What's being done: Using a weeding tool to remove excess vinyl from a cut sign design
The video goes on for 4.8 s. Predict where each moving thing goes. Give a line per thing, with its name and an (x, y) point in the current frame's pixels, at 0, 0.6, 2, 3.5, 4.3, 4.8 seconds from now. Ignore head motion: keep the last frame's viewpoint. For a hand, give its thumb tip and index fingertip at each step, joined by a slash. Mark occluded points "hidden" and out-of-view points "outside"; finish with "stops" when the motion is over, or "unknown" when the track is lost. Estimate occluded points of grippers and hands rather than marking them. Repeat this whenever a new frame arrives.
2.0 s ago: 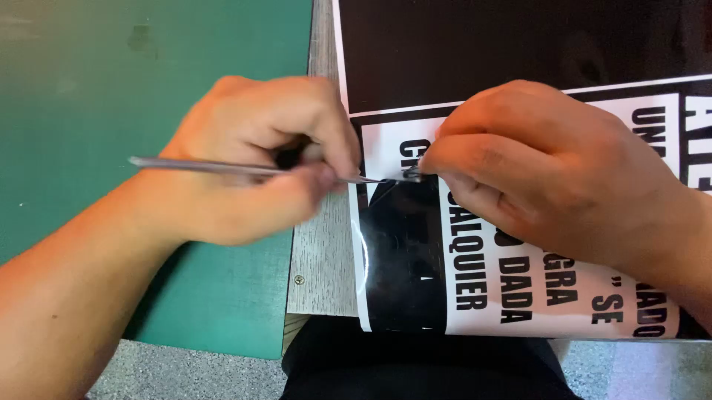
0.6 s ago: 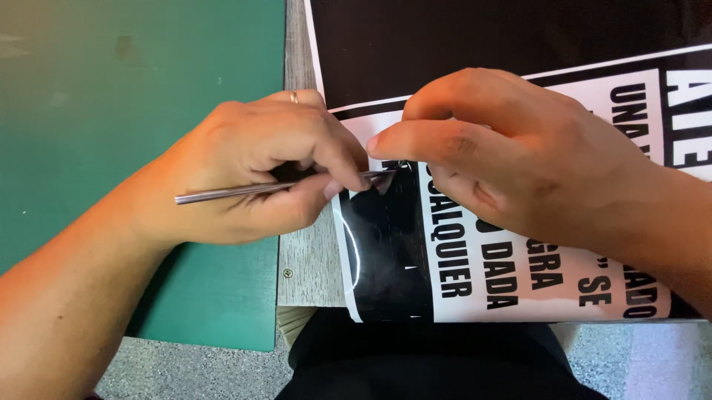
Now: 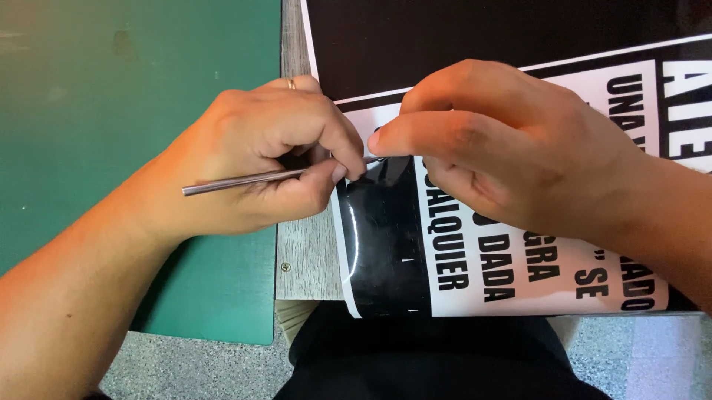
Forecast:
metal weeding hook tool: (284, 174) (277, 168) (280, 171) (266, 229) (273, 241) (234, 184)
black excess vinyl strip: (386, 171) (383, 181) (386, 191) (390, 171) (390, 179) (385, 193)
left hand: (335, 162)/(353, 174) (328, 156)/(351, 165) (326, 168)/(340, 161) (298, 182)/(285, 203) (310, 187)/(285, 222) (275, 182)/(293, 202)
right hand: (428, 131)/(387, 139) (432, 135)/(386, 158) (418, 298)/(389, 228) (405, 147)/(389, 148) (406, 159)/(387, 157) (424, 203)/(411, 197)

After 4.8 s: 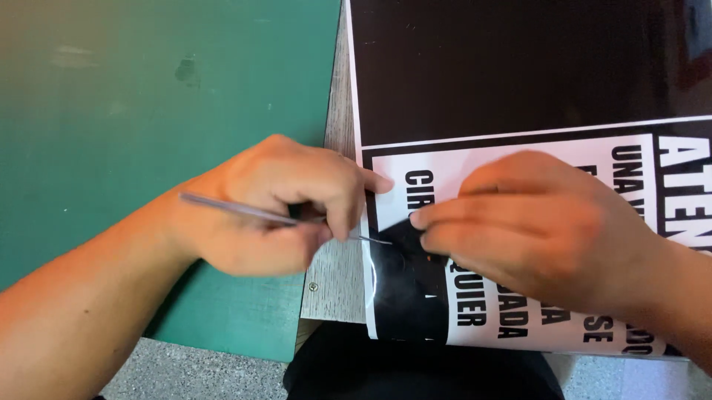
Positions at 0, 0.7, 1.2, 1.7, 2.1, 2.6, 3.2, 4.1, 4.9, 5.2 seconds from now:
metal weeding hook tool: (284, 220) (325, 221) (329, 215) (321, 213) (321, 208) (346, 238) (348, 253) (352, 239) (328, 229) (335, 225)
black excess vinyl strip: (409, 233) (412, 231) (415, 228) (414, 230) (415, 233) (423, 228) (431, 226) (425, 229) (421, 234) (418, 232)
left hand: (319, 220)/(335, 239) (365, 208)/(382, 216) (368, 207)/(384, 212) (361, 201)/(379, 212) (365, 213)/(383, 204) (386, 204)/(394, 226) (393, 207)/(387, 235) (400, 203)/(392, 225) (370, 216)/(391, 227) (377, 207)/(398, 218)
right hand: (445, 245)/(433, 239) (461, 254)/(449, 251) (462, 277)/(440, 261) (452, 313)/(436, 265) (448, 321)/(432, 279) (465, 300)/(432, 271) (475, 290)/(439, 267) (476, 290)/(439, 265) (474, 292)/(436, 265) (464, 300)/(436, 266)

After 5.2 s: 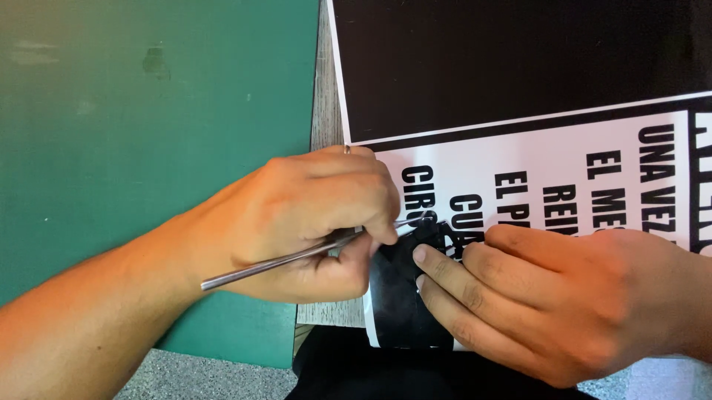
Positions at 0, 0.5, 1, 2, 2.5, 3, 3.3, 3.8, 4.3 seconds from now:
metal weeding hook tool: (314, 251) (311, 265) (306, 252) (303, 244) (318, 226) (264, 299) (297, 295) (330, 271) (337, 257)
black excess vinyl strip: (412, 246) (410, 245) (411, 246) (414, 253) (410, 254) (399, 244) (406, 240) (423, 200) (420, 211)
left hand: (361, 225)/(384, 240) (355, 231)/(363, 252) (348, 227)/(363, 239) (345, 227)/(365, 240) (379, 223)/(383, 221) (318, 285)/(310, 303) (352, 281)/(333, 292) (367, 261)/(375, 267) (368, 258)/(373, 262)
right hand: (461, 325)/(432, 283) (460, 325)/(430, 281) (465, 319)/(429, 281) (470, 333)/(432, 290) (467, 342)/(426, 296) (428, 244)/(402, 224) (461, 211)/(397, 223) (452, 203)/(478, 85) (450, 192)/(451, 137)

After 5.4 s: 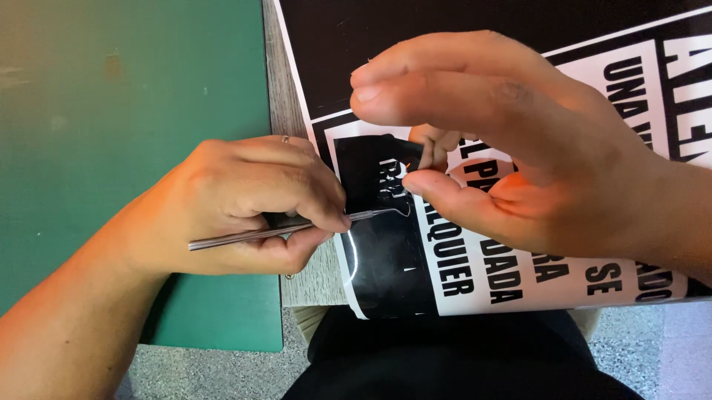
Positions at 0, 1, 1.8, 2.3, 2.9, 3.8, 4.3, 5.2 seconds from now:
metal weeding hook tool: (296, 228) (281, 235) (212, 247) (203, 227) (252, 288) (258, 283) (265, 282) (264, 220)
black excess vinyl strip: (374, 164) (379, 178) (382, 241) (371, 222) (367, 197) (366, 219) (368, 224) (380, 234)
left hand: (331, 232)/(337, 231) (318, 229)/(318, 239) (251, 253)/(245, 270) (241, 239)/(253, 254) (294, 238)/(262, 267) (285, 231)/(269, 263) (315, 224)/(288, 257) (284, 211)/(312, 219)
right hand: (408, 161)/(384, 105) (415, 169)/(389, 130) (429, 307)/(411, 285) (437, 244)/(389, 238) (387, 189)/(363, 164) (412, 192)/(395, 194) (410, 207)/(397, 210) (399, 278)/(385, 259)

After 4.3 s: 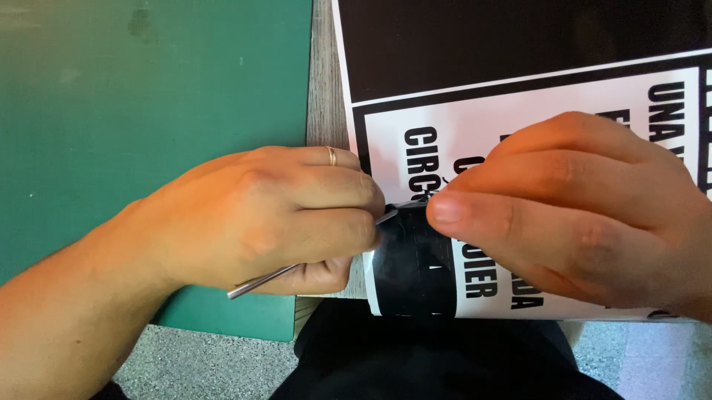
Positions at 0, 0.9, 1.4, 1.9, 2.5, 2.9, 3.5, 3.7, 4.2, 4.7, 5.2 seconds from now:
metal weeding hook tool: (298, 266) (301, 202) (298, 212) (296, 208) (297, 214) (299, 208) (289, 191) (292, 199) (247, 219) (251, 218) (251, 214)
black excess vinyl strip: (412, 217) (413, 229) (417, 240) (416, 242) (415, 242) (411, 237) (412, 239) (412, 236) (408, 204) (404, 201) (400, 214)
left hand: (354, 212)/(325, 242) (321, 195)/(353, 206) (333, 194)/(350, 213) (318, 195)/(345, 213) (325, 196)/(345, 212) (327, 195)/(350, 210) (315, 181)/(348, 194) (313, 191)/(344, 206) (249, 225)/(281, 237) (249, 223)/(277, 236) (257, 215)/(280, 231)
right hand: (454, 205)/(450, 205) (432, 275)/(416, 254) (461, 283)/(423, 275) (457, 279)/(419, 281) (446, 286)/(421, 280) (429, 281)/(421, 272) (430, 292)/(422, 274) (424, 288)/(431, 271) (450, 204)/(427, 202) (430, 196)/(424, 158) (435, 189)/(408, 192)

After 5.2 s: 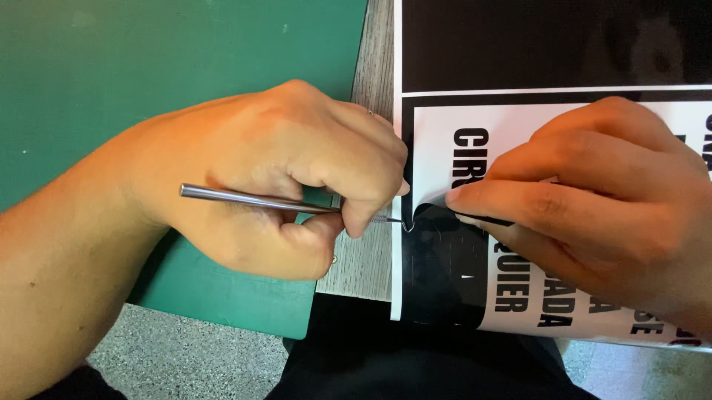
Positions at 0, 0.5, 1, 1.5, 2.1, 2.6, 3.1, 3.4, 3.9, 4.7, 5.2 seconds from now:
metal weeding hook tool: (298, 207) (292, 205) (252, 193) (336, 312) (335, 302) (334, 305) (332, 304) (333, 305) (288, 343) (332, 339) (336, 342)
black excess vinyl strip: (445, 220) (445, 210) (444, 201) (451, 197) (449, 202) (453, 212) (458, 209) (457, 211) (454, 217) (474, 212) (469, 209)
left hand: (303, 208)/(331, 229) (306, 208)/(325, 226) (332, 203)/(387, 235) (369, 273)/(373, 284) (363, 256)/(374, 277) (360, 259)/(371, 283) (356, 260)/(373, 280) (357, 259)/(371, 281) (336, 328)/(347, 363) (433, 287)/(380, 287) (443, 295)/(386, 284)
right hand: (488, 197)/(458, 198) (471, 204)/(462, 176) (442, 206)/(460, 163) (454, 192)/(451, 160) (456, 196)/(457, 169) (471, 185)/(461, 181) (471, 184)/(472, 176) (484, 170)/(490, 173) (537, 172)/(491, 197) (517, 182)/(491, 178) (520, 182)/(485, 171)

